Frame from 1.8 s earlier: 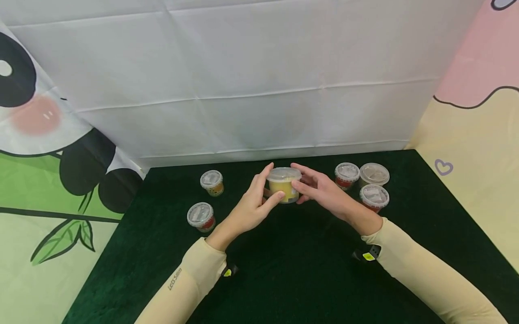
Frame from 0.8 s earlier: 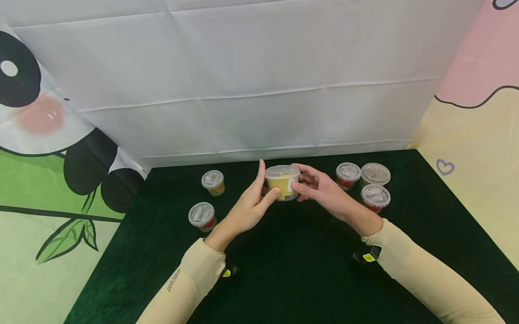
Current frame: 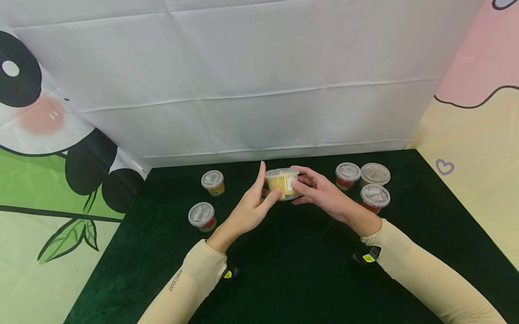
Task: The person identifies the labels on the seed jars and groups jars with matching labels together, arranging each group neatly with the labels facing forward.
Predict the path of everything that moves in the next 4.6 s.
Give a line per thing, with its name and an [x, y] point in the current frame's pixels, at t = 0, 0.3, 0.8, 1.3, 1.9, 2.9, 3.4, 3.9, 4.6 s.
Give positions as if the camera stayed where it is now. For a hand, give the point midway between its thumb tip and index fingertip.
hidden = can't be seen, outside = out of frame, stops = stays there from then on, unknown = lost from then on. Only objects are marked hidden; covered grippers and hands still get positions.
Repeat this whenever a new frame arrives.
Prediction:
left hand: [264, 175] [267, 176] [268, 178] [271, 179] [275, 185] [266, 179] stops

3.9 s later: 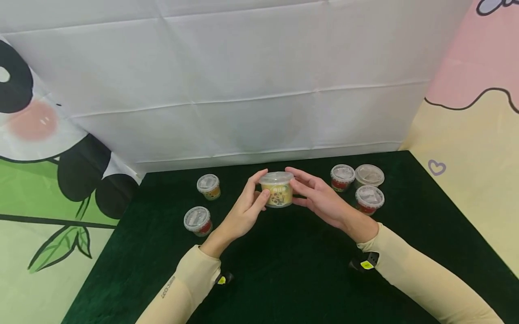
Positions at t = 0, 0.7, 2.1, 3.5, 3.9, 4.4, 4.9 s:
yellow-label seed jar: [277, 190] [276, 191] [255, 192] [233, 185] stops
left hand: [260, 181] [259, 183] [239, 190] [219, 185] stops
right hand: [282, 174] [280, 176] [258, 182] [233, 179] stops

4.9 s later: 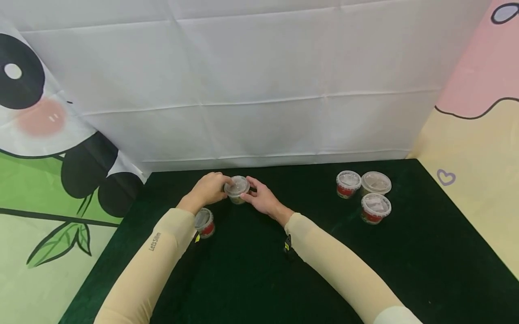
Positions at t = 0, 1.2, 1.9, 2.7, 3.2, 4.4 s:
left hand: [223, 189] [279, 198] [356, 208] [366, 214] stops
right hand: [237, 185] [300, 184] [379, 198] [377, 205] stops

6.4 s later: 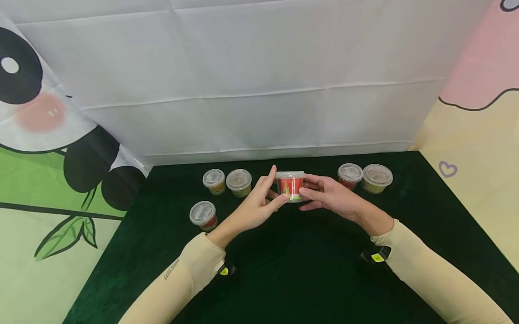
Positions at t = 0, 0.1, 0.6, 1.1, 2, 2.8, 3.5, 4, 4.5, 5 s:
left hand: [274, 180] [273, 180] [273, 182] [272, 184] [269, 179] [270, 179] [267, 178] [266, 178] stops

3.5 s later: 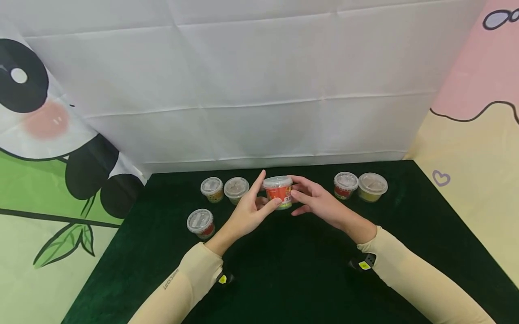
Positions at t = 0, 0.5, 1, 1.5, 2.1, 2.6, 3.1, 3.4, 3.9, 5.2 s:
red-label seed jar: [278, 193] [280, 191] [280, 191] [279, 191] [273, 193] [272, 196] [265, 194] [260, 197] [252, 199] [229, 219]
left hand: [264, 185] [263, 184] [261, 186] [260, 186] [256, 188] [253, 190] [247, 188] [243, 192] [236, 195] [217, 215]
right hand: [282, 183] [282, 184] [281, 184] [279, 185] [274, 188] [274, 191] [267, 190] [262, 192] [255, 194] [228, 210]

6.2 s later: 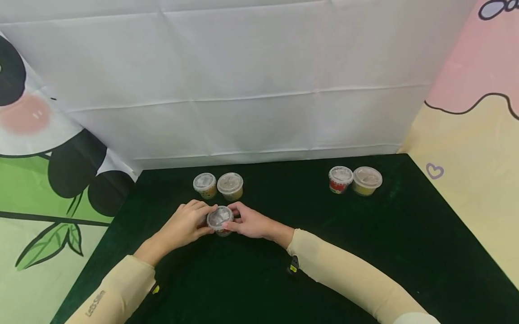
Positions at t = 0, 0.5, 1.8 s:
left hand: [210, 218] [209, 219] [255, 208]
right hand: [218, 214] [218, 215] [278, 174]

